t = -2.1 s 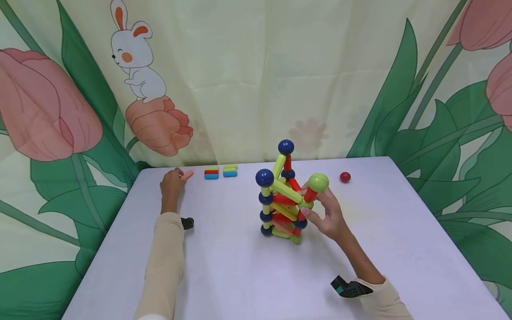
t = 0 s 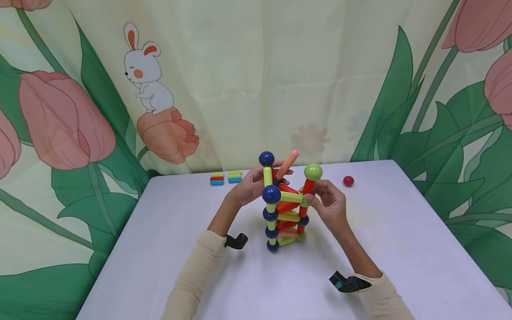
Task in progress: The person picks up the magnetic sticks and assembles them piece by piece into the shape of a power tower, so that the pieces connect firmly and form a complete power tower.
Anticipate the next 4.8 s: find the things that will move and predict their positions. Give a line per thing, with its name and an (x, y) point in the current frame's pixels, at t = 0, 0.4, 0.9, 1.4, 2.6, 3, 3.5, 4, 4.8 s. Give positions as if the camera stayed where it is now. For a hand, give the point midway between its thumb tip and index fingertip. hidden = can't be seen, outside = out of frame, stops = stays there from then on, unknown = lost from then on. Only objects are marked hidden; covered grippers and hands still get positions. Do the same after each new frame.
magnetic stick and ball tower: (287, 209) (286, 209) (286, 209) (285, 208) (275, 209) stops
long peach magnetic stick: (286, 165) (289, 174) (290, 176) (290, 176) (288, 184) stops
blue magnetic stick: (217, 183) (217, 183) (217, 183) hidden (225, 178) (236, 162) (261, 165) (263, 166) (265, 169)
left hand: (283, 171) (289, 175) (281, 175) (226, 174) (228, 181) (241, 162) (265, 167) stops
right hand: (311, 189) (310, 188) (306, 192) (302, 200) (291, 206) stops

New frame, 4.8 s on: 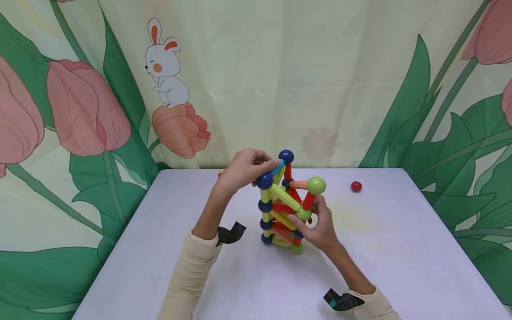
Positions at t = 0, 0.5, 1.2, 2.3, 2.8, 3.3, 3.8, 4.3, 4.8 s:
magnetic stick and ball tower: (285, 208) (285, 207) (292, 207) (301, 206) (300, 206) stops
long peach magnetic stick: (299, 185) (299, 185) (303, 182) (309, 171) stops
blue magnetic stick: (277, 168) (276, 167) (279, 169) (289, 171) stops
blue magnetic stick: (244, 178) (244, 178) (242, 177) (250, 166) (279, 139) (297, 150) (300, 157) stops
left hand: (279, 165) (265, 151) (245, 177) (253, 167) (281, 138) (298, 152) (303, 159) (294, 146) (247, 161)
right hand: (301, 208) (305, 207) (313, 202) (328, 185) (328, 181) (334, 164) (332, 161) (322, 168) (314, 189)

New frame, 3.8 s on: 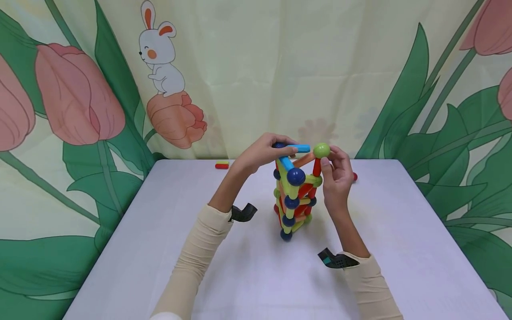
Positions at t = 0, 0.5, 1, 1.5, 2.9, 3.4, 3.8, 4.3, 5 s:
red magnetic stick: (222, 166) (222, 166) (222, 166) (222, 166) (263, 144) (275, 152) (294, 164) (297, 169) (295, 169)
left hand: (301, 150) (292, 137) (245, 152) (225, 166) (267, 145) (282, 155) (297, 163) (300, 170) (248, 159)
right hand: (330, 152) (320, 160) (311, 180) (313, 184) (302, 185) (324, 178) (327, 166) (320, 168) (308, 188)

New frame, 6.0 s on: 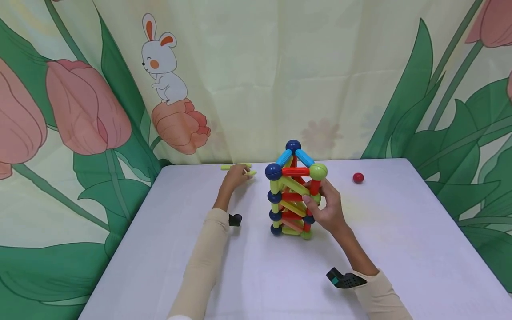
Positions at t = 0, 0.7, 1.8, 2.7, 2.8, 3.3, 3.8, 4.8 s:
lime green magnetic stick: (250, 173) (288, 131) stops
lime green magnetic stick: (246, 165) (246, 165) (246, 165) (246, 165) (245, 166) (244, 170) (246, 167) (261, 151)
left hand: (254, 174) (291, 131) (291, 131) (251, 166) (251, 168) (249, 175) (251, 181) (267, 144)

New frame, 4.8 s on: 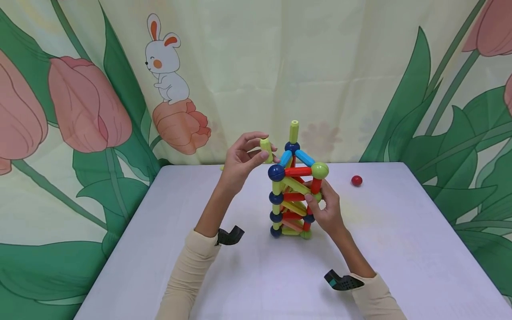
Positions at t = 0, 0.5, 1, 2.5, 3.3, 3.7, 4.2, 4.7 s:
lime green magnetic stick: (223, 167) (223, 167) hidden (228, 166) (231, 125) (298, 154) (313, 158) (313, 161)
left hand: (270, 145) (275, 149) (239, 152) (236, 176) (235, 118) (300, 152) (318, 158) (263, 154)
right hand: (309, 189) (308, 191) (306, 193) (306, 193) (300, 195) (298, 195) (299, 195) (340, 179)

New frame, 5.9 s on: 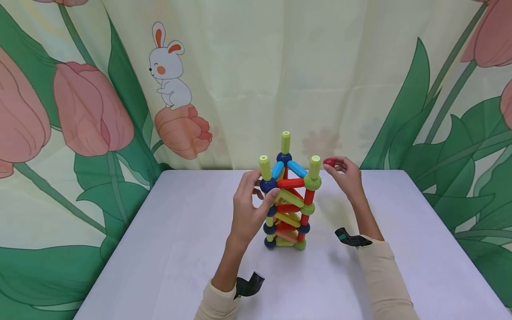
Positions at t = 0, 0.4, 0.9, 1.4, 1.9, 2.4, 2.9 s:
lime green magnetic stick: (286, 143) (286, 143) (286, 143) (280, 146) (282, 153) (284, 154) hidden
lime green magnetic stick: (265, 168) (265, 168) (265, 168) (265, 165) (274, 164) stops
lime green magnetic stick: (314, 168) (314, 168) (314, 168) (314, 168) (314, 168) (315, 166) (301, 164)
red magnetic ball: (330, 163) (304, 126) (288, 124) (284, 132) (280, 142) stops
left hand: (276, 180) (267, 178) (267, 178) (267, 172) (275, 170) stops
right hand: (331, 161) (310, 126) (291, 129) (286, 146) (288, 147) (316, 161) (302, 164)

